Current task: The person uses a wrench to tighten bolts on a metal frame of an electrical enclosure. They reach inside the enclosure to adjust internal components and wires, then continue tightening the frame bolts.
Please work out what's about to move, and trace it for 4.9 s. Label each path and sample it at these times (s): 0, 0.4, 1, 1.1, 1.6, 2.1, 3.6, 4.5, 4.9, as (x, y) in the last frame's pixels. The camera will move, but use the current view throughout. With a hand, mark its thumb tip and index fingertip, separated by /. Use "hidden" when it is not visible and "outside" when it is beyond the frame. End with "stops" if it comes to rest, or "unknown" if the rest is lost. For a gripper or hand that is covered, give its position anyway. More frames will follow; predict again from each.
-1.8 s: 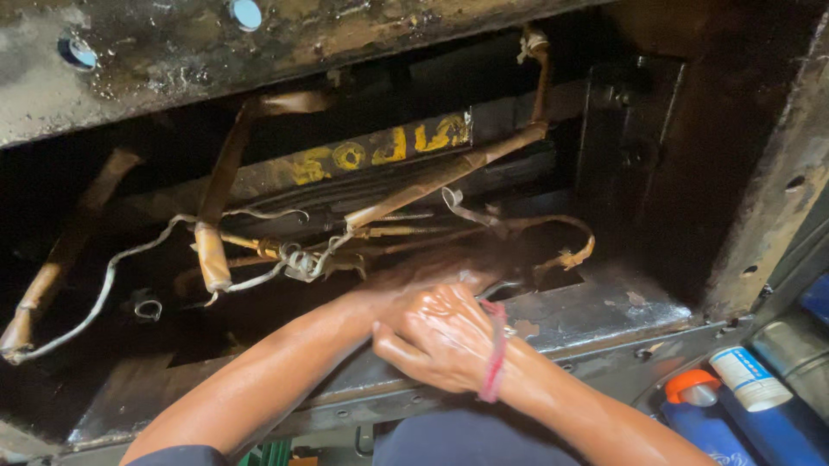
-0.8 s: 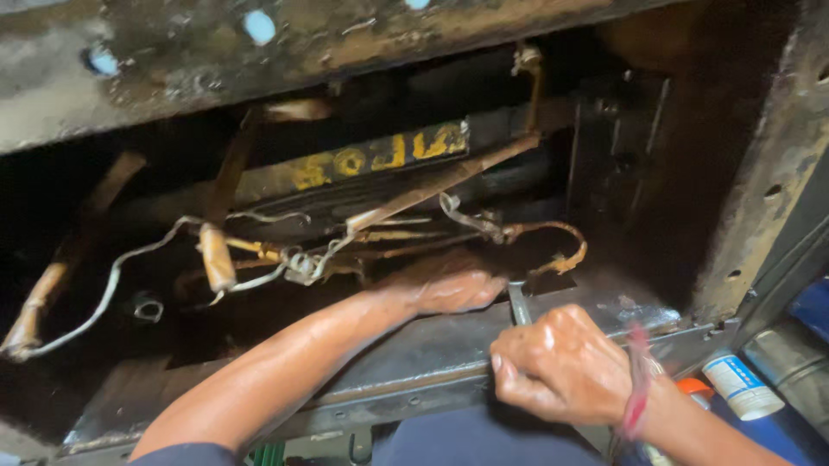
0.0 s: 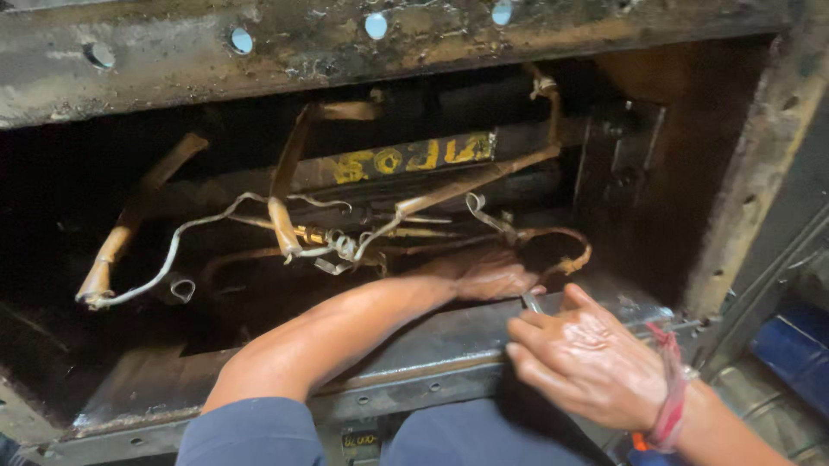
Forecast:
silver steel wrench: (534, 306) (544, 309) (559, 314) (560, 314) (564, 312) (569, 309) hidden hidden hidden
left hand: (544, 288)/(548, 269) (534, 264)/(534, 254) (528, 260)/(524, 256) (528, 258)/(524, 255) (523, 262)/(515, 262) (526, 262)/(514, 264) (480, 278)/(486, 275) (473, 286)/(484, 280) (474, 288)/(488, 278)
right hand: (509, 354)/(519, 344) (475, 266)/(463, 245) (473, 296)/(472, 266) (520, 278)/(517, 259) (532, 274)/(525, 261) (554, 324)/(564, 318) (425, 332)/(431, 321) (417, 325)/(413, 310) (419, 330)/(423, 321)

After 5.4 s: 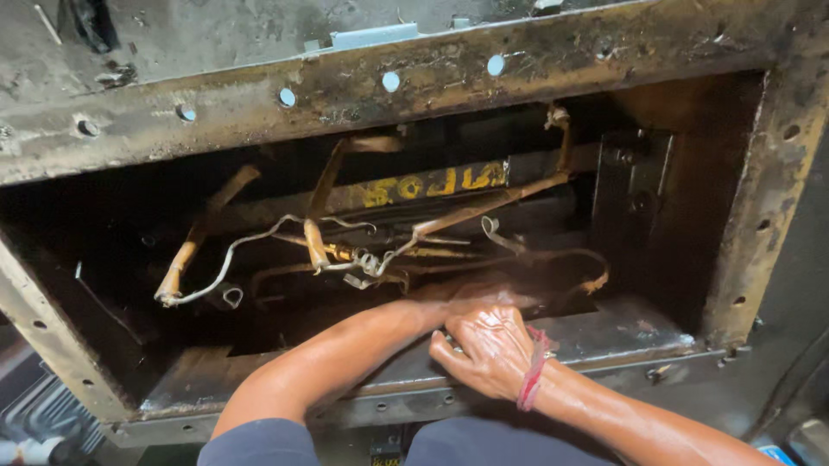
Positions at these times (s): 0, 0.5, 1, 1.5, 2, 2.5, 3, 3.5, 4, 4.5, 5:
silver steel wrench: (453, 342) (668, 316) (781, 345) (768, 280) (759, 276) (753, 272) (751, 275) (747, 276) (748, 276) (748, 275) (746, 270)
left hand: (501, 312)/(519, 299) (530, 296)/(553, 277) (523, 276)/(542, 274) (507, 272)/(509, 266) (515, 262)/(518, 257) (543, 261)/(563, 256) (535, 265)/(556, 262) (518, 254)/(531, 242) (525, 271)/(539, 256) (527, 261)/(532, 250) (519, 259)/(527, 242)
right hand: (451, 354)/(463, 345) (769, 444)/(752, 418) (785, 327)/(759, 368) (765, 291)/(725, 324) (775, 286)/(730, 317) (778, 280)/(736, 307) (784, 278)/(738, 310) (783, 278)/(738, 313) (784, 282)/(741, 315) (787, 281)/(745, 315) (780, 279)/(745, 311)

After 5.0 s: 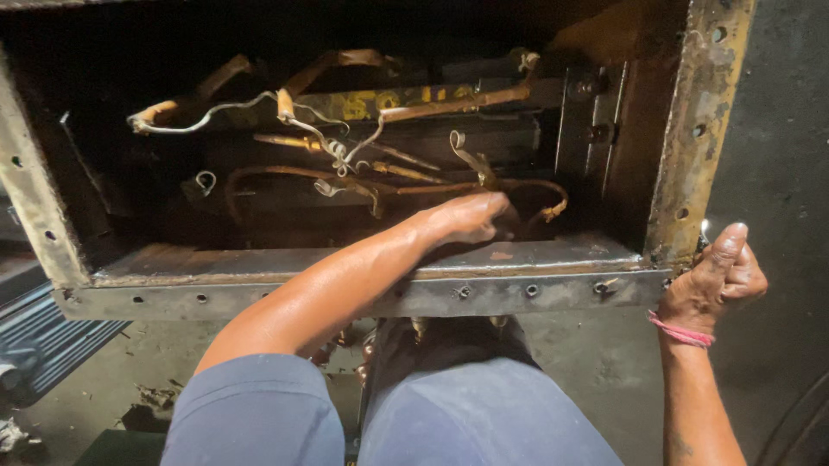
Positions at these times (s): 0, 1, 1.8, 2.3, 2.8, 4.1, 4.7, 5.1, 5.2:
silver steel wrench: (705, 229) (702, 230) (704, 247) (702, 228) (691, 197) hidden hidden hidden hidden
left hand: (497, 232)/(506, 218) (486, 232)/(513, 220) (516, 228)/(526, 217) (506, 216)/(520, 201) (477, 328)/(471, 312) (464, 280)/(460, 268) (477, 284)/(472, 275) (476, 280)/(469, 266) (478, 277)/(467, 264)
right hand: (734, 233)/(706, 275) (736, 234)/(701, 276) (738, 233)/(706, 278) (740, 222)/(709, 272) (728, 170)/(704, 208) (710, 139)/(669, 165) (715, 139)/(671, 160) stops

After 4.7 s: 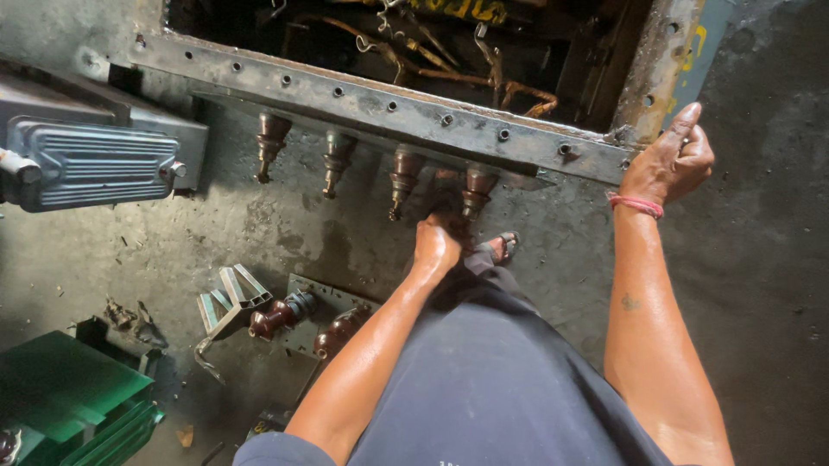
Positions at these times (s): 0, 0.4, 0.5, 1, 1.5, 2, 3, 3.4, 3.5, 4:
left hand: (462, 233)/(460, 224) (462, 234)/(460, 220) (465, 234)/(459, 219) (467, 238)/(458, 217) (476, 237)/(464, 229) (458, 248)/(462, 243) (467, 240)/(464, 233) (451, 235)/(454, 220) (463, 242)/(464, 226) (465, 226)/(464, 224)
right hand: (698, 101)/(660, 132) (699, 103)/(659, 138) (699, 104)/(659, 135) (700, 105)/(664, 142) (701, 103)/(662, 142) (697, 104)/(664, 149) (696, 106)/(660, 144) (699, 105)/(669, 149) stops

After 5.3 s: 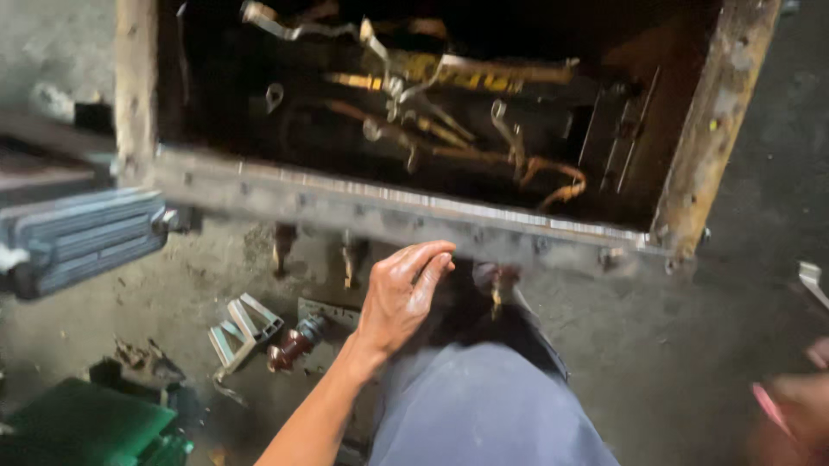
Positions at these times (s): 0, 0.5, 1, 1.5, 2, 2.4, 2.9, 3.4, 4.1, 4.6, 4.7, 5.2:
silver steel wrench: hidden (480, 195) (490, 204) (499, 215) (509, 215) (436, 214) (481, 212) (525, 214) (416, 211) (554, 215) (602, 221) (701, 257)
left hand: (446, 254)/(448, 243) (464, 212)/(497, 197) (472, 258)/(496, 257) (491, 258)/(513, 264) (486, 250)/(512, 254) (471, 255)/(505, 259) (466, 226)/(505, 240) (494, 248)/(522, 256) (438, 265)/(461, 274) (508, 235)/(524, 244) (514, 239)/(535, 240) (514, 247)/(537, 245)

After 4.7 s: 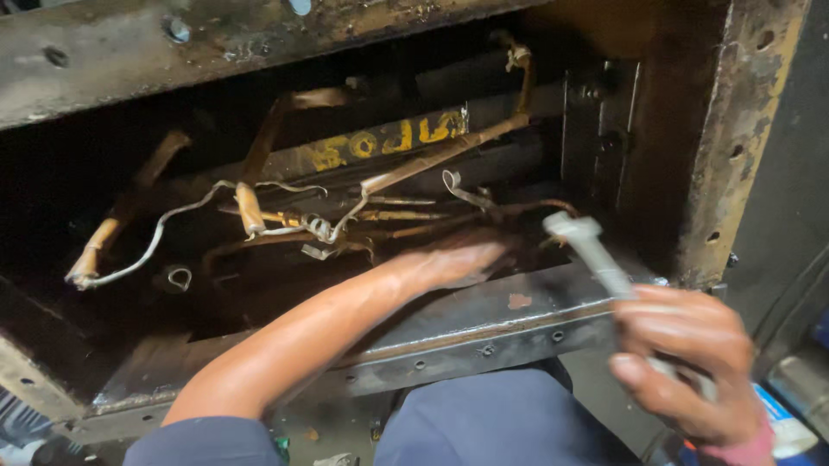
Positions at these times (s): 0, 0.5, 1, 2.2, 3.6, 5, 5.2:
silver steel wrench: (614, 280) (740, 315) (500, 279) (540, 285) (714, 230) (712, 221) (710, 217)
left hand: (509, 260)/(530, 242) (510, 258)/(532, 243) (469, 280)/(508, 262) (493, 278)/(508, 263) (488, 225)/(476, 224) (493, 236)/(496, 237) (500, 228)/(490, 229)
right hand: (634, 367)/(660, 372) (752, 352)/(752, 381) (422, 333)/(408, 314) (531, 334)/(570, 334) (694, 197)/(693, 240) (699, 192)/(692, 223) (697, 193)/(692, 225)

